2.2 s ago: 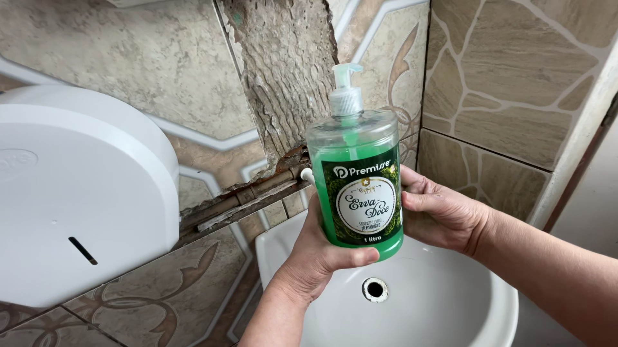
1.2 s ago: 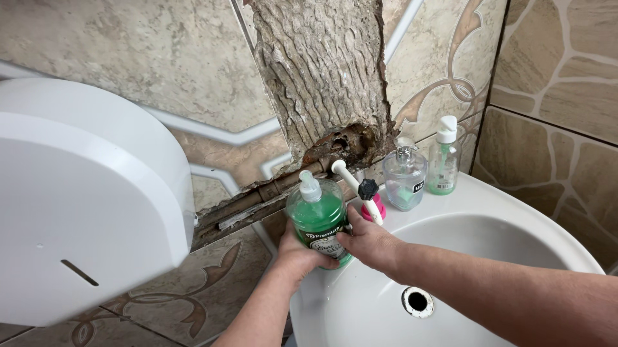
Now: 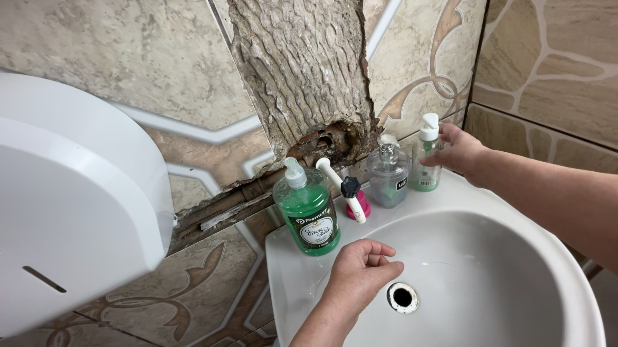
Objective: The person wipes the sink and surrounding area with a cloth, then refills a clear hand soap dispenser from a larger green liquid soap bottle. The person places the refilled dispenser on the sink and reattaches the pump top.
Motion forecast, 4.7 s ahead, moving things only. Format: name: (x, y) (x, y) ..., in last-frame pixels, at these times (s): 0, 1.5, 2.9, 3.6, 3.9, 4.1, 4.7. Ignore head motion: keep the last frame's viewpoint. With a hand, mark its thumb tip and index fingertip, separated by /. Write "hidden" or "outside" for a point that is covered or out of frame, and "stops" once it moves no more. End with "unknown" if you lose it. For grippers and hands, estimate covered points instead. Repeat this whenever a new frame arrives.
small clear dispenser bottle with pink lettering: (426, 165) (491, 288) (432, 272) (446, 281) (432, 270) (434, 268) (422, 280)
white pump top with short tube: (430, 127) (529, 179) (428, 177) (479, 177) (439, 196) (444, 188) (454, 164)
left hand: (401, 269)/(393, 257) (462, 296)/(495, 275) (457, 302)/(450, 274) (457, 320)/(443, 271) (446, 313)/(406, 263) (445, 314)/(407, 260) (444, 326)/(421, 277)
right hand: (420, 164)/(430, 130) (460, 149)/(443, 173) (414, 172)/(408, 183) (437, 173)/(428, 170) (438, 189)/(435, 184) (431, 185)/(430, 174) (453, 159)/(444, 148)

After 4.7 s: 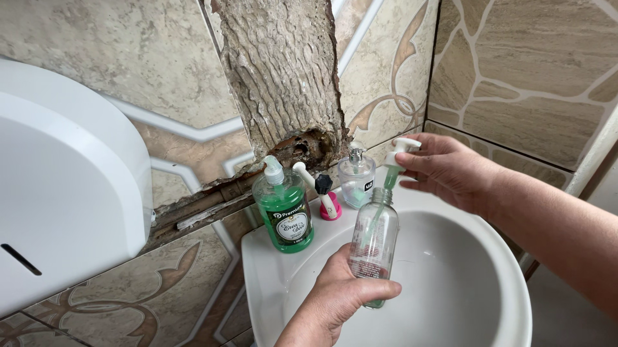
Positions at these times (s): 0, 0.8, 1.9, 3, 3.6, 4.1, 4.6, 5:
large green liquid soap bottle: (285, 213) (285, 213) (285, 213) (285, 213) (280, 222) (280, 245) (323, 271) (347, 283)
small clear dispenser bottle with pink lettering: (374, 246) (354, 256) (356, 250) (388, 172) (391, 169) stops
white pump top with short tube: (398, 156) (431, 120) (401, 312) stops
translucent pump top with long tube: (273, 171) (273, 171) (273, 171) (273, 171) (263, 179) (260, 200) (289, 192) (331, 199)
left hand: (394, 287)/(379, 257) (371, 300)/(354, 261) (381, 275)/(361, 247) (339, 229)/(338, 225) (297, 205)/(253, 183) (306, 251)/(263, 218) (297, 265)/(331, 245) (326, 273)/(355, 251)
right hand: (399, 154)/(393, 148) (435, 119)/(437, 110) (385, 265)/(377, 252) (382, 193)/(401, 166) (277, 193)/(282, 166) (260, 224)/(272, 203) (282, 208)/(294, 214) (333, 214)/(325, 192)

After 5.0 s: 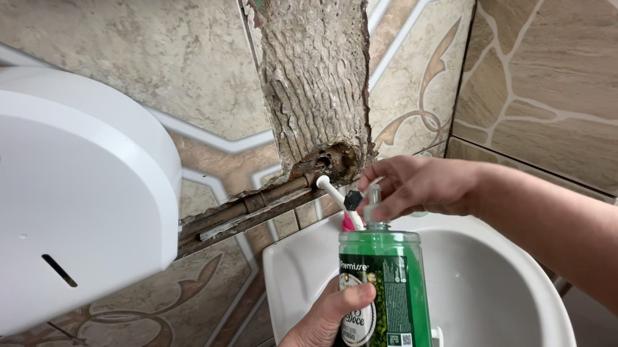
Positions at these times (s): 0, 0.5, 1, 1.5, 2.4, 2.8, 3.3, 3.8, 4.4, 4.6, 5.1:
large green liquid soap bottle: (384, 294) (402, 312) (406, 318) (396, 319) (422, 325) (424, 336) (390, 333) (341, 333) (349, 315) (361, 304) (402, 275)
translucent pump top with long tube: (375, 204) (401, 213) (399, 210) (390, 204) (460, 115) (472, 108) (510, 149) (446, 287) (419, 310) stops
left hand: (369, 281)/(388, 261) (396, 306)/(411, 282) (402, 300)/(415, 282) (393, 294)/(408, 286) (429, 320)/(431, 283) (430, 334)/(432, 292) (393, 323)/(399, 294) (338, 325)/(348, 294) (349, 309)/(351, 276) (367, 300)/(360, 259) (427, 276)/(393, 230)
right hand: (372, 220)/(358, 198) (403, 226)/(397, 203) (406, 229)/(387, 200) (395, 220)/(379, 200) (464, 118)/(457, 110) (476, 113)/(474, 102) (519, 144)/(518, 148) (447, 283)/(455, 295) (413, 255)/(419, 287) (407, 309)/(383, 270) (394, 309)/(410, 239)

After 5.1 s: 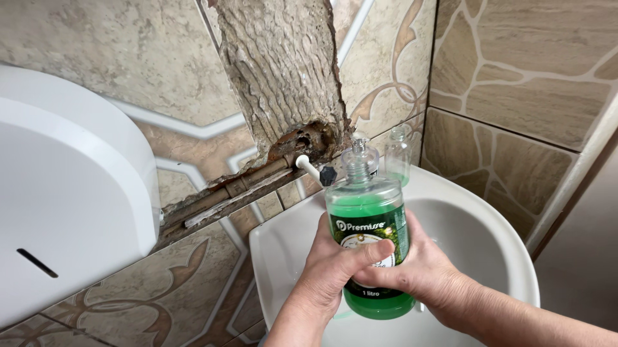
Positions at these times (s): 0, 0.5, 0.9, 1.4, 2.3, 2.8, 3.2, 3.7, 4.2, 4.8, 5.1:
large green liquid soap bottle: (371, 246) (426, 198) (447, 181) (515, 138) (559, 126) (524, 142) (500, 134) (443, 113) (460, 105) (472, 79) (459, 77)
small clear dispenser bottle with pink lettering: (398, 157) (398, 157) (398, 157) (398, 157) (397, 164) (403, 156) (393, 182) (371, 205) (368, 257) (366, 226) (378, 221)
left hand: (383, 244)/(359, 204) (394, 196)/(402, 178) (437, 167)/(427, 157) (430, 161)/(426, 160) (426, 173)/(381, 176) (425, 163)/(392, 160) (419, 187)/(381, 181) (411, 219)/(374, 190) (435, 263)/(352, 221) (341, 207)/(367, 195) (314, 198)/(377, 187)
right hand: (359, 277)/(379, 212) (421, 221)/(424, 176) (449, 222)/(446, 158) (519, 164)/(483, 143) (569, 139)/(519, 133) (536, 153)/(497, 139) (503, 153)/(478, 126) (436, 167)/(459, 70) (441, 171)/(491, 50) (459, 149)/(504, 26) (453, 154)/(494, 28)

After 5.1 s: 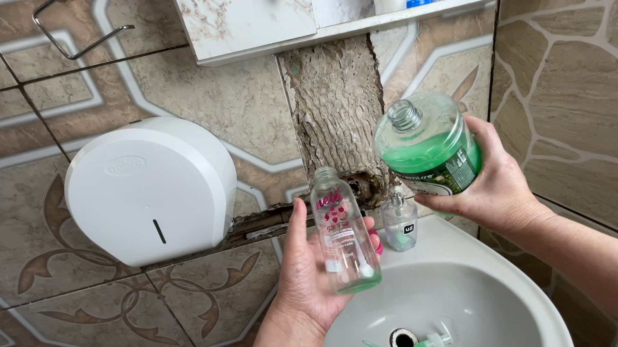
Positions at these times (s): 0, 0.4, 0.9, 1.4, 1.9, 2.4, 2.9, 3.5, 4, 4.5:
large green liquid soap bottle: (431, 149) (427, 150) (425, 132) (424, 124) (425, 118) (418, 110) (411, 108) (411, 104) stops
small clear dispenser bottle with pink lettering: (345, 233) (361, 216) (357, 185) (355, 167) (357, 164) (353, 185) (350, 191) stops
left hand: (299, 204)/(353, 213) (375, 231)/(357, 192) (370, 196)/(355, 165) (368, 177)/(353, 144) (376, 168)/(367, 152) (369, 187)/(366, 174) (367, 194)/(362, 179) (368, 196)/(358, 180) stops
right hand: (420, 203)/(462, 119) (422, 200)/(454, 117) (420, 180)/(452, 97) (417, 173)/(443, 89) (424, 165)/(442, 80) (423, 160)/(435, 67) (420, 152)/(426, 60) (423, 147)/(425, 55) (425, 141)/(422, 54) (425, 139)/(419, 53)

